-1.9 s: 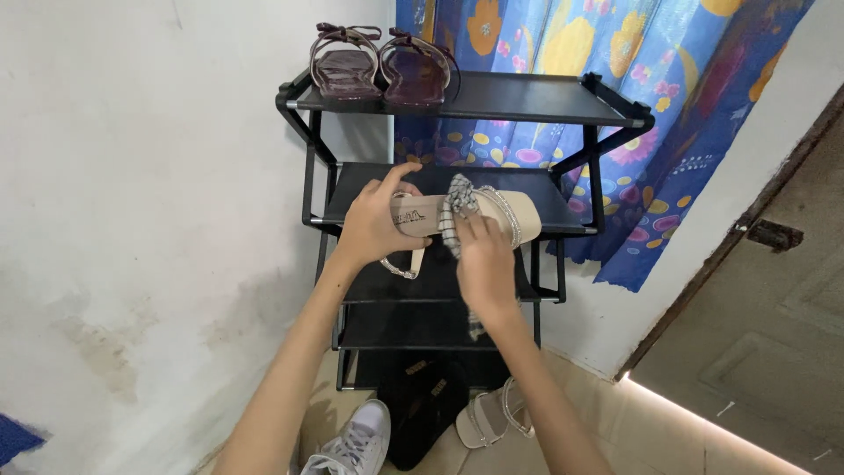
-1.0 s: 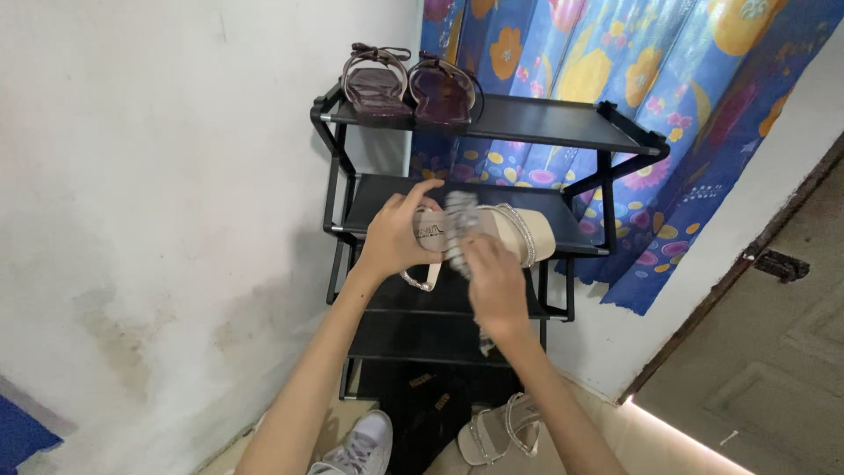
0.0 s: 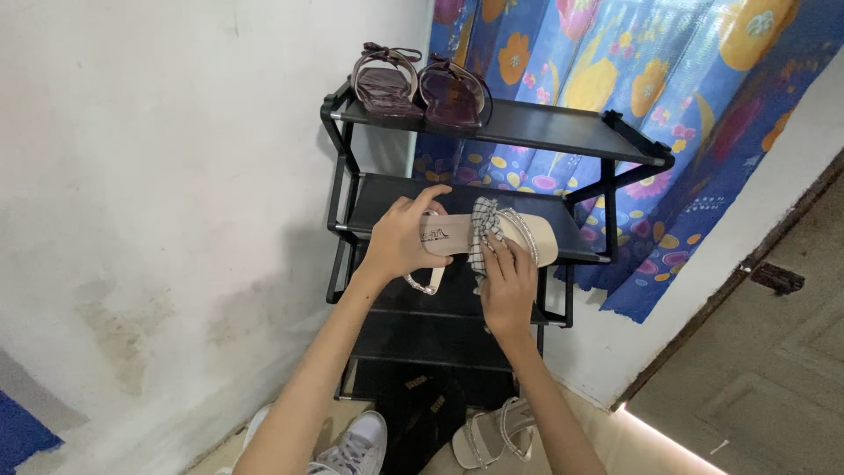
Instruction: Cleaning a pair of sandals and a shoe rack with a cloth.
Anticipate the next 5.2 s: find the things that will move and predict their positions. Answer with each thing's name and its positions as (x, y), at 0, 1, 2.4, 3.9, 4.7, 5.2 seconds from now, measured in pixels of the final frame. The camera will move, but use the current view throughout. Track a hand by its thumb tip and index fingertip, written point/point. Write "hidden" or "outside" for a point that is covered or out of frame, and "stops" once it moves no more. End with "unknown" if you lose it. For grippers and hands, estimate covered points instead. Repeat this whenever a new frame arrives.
checkered cloth: (484, 234) (468, 240) (470, 225) (471, 235) (470, 239) (451, 236)
right hand: (492, 274)/(485, 242) (479, 279)/(465, 239) (500, 263)/(471, 234) (483, 269)/(471, 237) (487, 270)/(472, 239) (474, 270)/(456, 235)

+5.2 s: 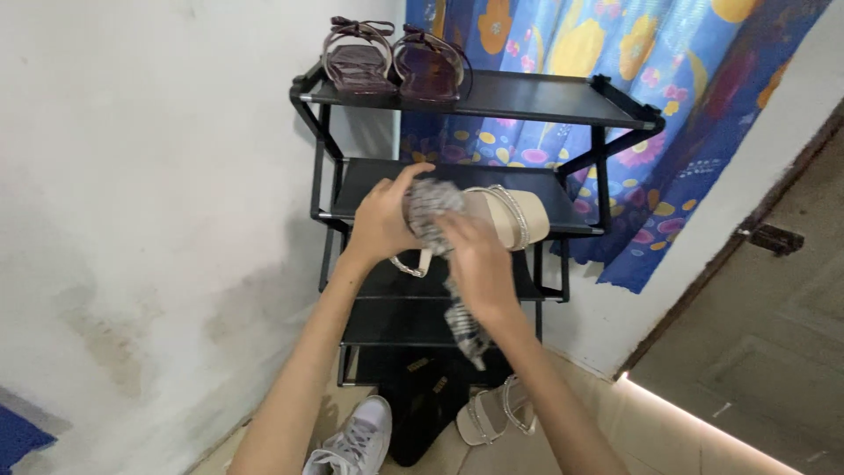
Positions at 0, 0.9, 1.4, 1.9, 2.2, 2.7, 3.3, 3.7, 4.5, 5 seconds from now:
checkered cloth: (434, 215) (423, 211) (443, 210) (467, 204) (438, 212) (476, 200) (477, 204) (482, 214) (461, 231) (458, 232)
left hand: (427, 235)/(428, 165) (430, 236)/(425, 168) (426, 248)/(414, 174) (431, 245)/(413, 164) (437, 228)/(415, 152) (445, 228)/(435, 144) (453, 233)/(428, 137) (450, 240)/(434, 138) (437, 211)/(436, 137) (446, 214)/(436, 136)
right hand: (459, 248)/(439, 213) (442, 249)/(423, 221) (454, 246)/(438, 217) (472, 239)/(463, 212) (460, 240)/(439, 214) (467, 256)/(463, 206) (467, 246)/(463, 212) (476, 233)/(485, 204) (464, 257)/(439, 219) (472, 250)/(446, 214)

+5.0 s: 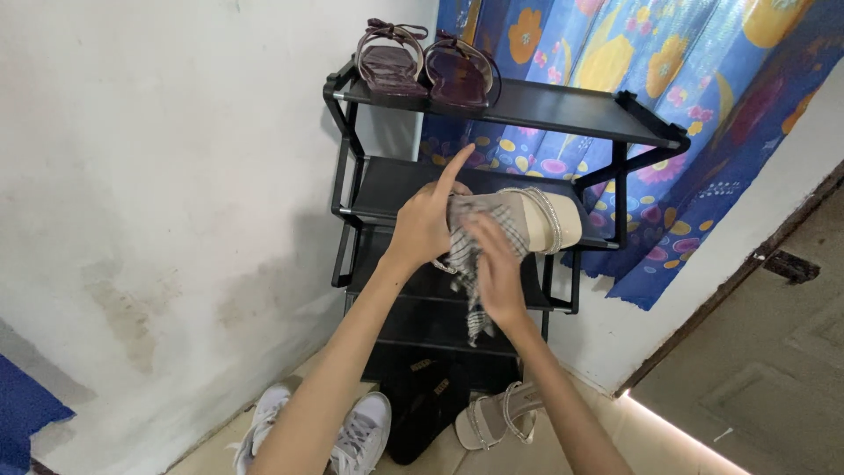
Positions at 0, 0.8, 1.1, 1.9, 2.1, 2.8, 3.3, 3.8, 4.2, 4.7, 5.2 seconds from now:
checkered cloth: (477, 239) (486, 233) (494, 236) (484, 239) (492, 233) (495, 230) (494, 235) (494, 236) (493, 235) (491, 237) (480, 234)
left hand: (468, 221)/(465, 144) (469, 237)/(466, 154) (470, 241)/(472, 154) (451, 217)/(467, 152) (464, 237)/(468, 153) (461, 229)/(436, 152) (462, 237)/(442, 151) (467, 233)/(447, 153) (469, 232)/(448, 153) (475, 236)/(449, 155) (466, 230)/(448, 153)
right hand: (490, 258)/(467, 221) (488, 263)/(477, 222) (499, 263)/(492, 226) (470, 265)/(450, 230) (496, 256)/(493, 216) (474, 248)/(466, 218) (487, 253)/(482, 215) (483, 257)/(472, 213) (491, 259)/(489, 220) (498, 261)/(497, 221) (480, 257)/(470, 228)

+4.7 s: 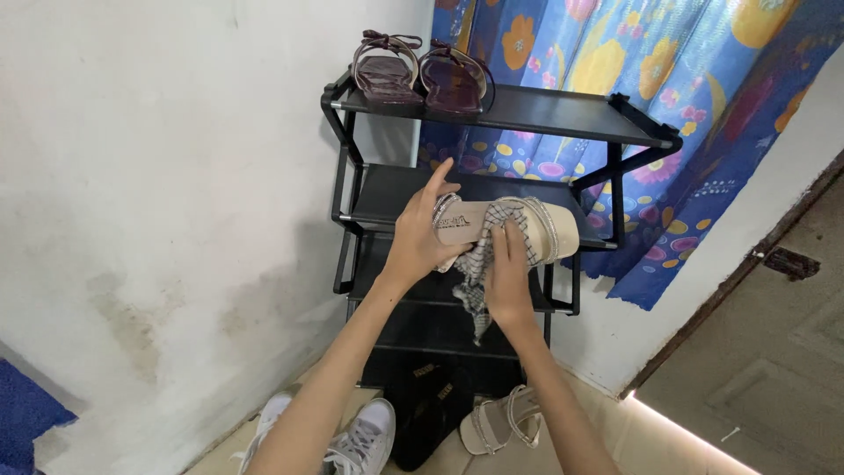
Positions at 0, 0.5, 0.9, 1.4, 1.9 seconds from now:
checkered cloth: (491, 241) (479, 239) (476, 245) (471, 266) (523, 235)
right hand: (498, 265)/(496, 226) (480, 262)/(469, 233) (483, 248)/(481, 213) (479, 266)/(504, 229) (541, 244)/(550, 203)

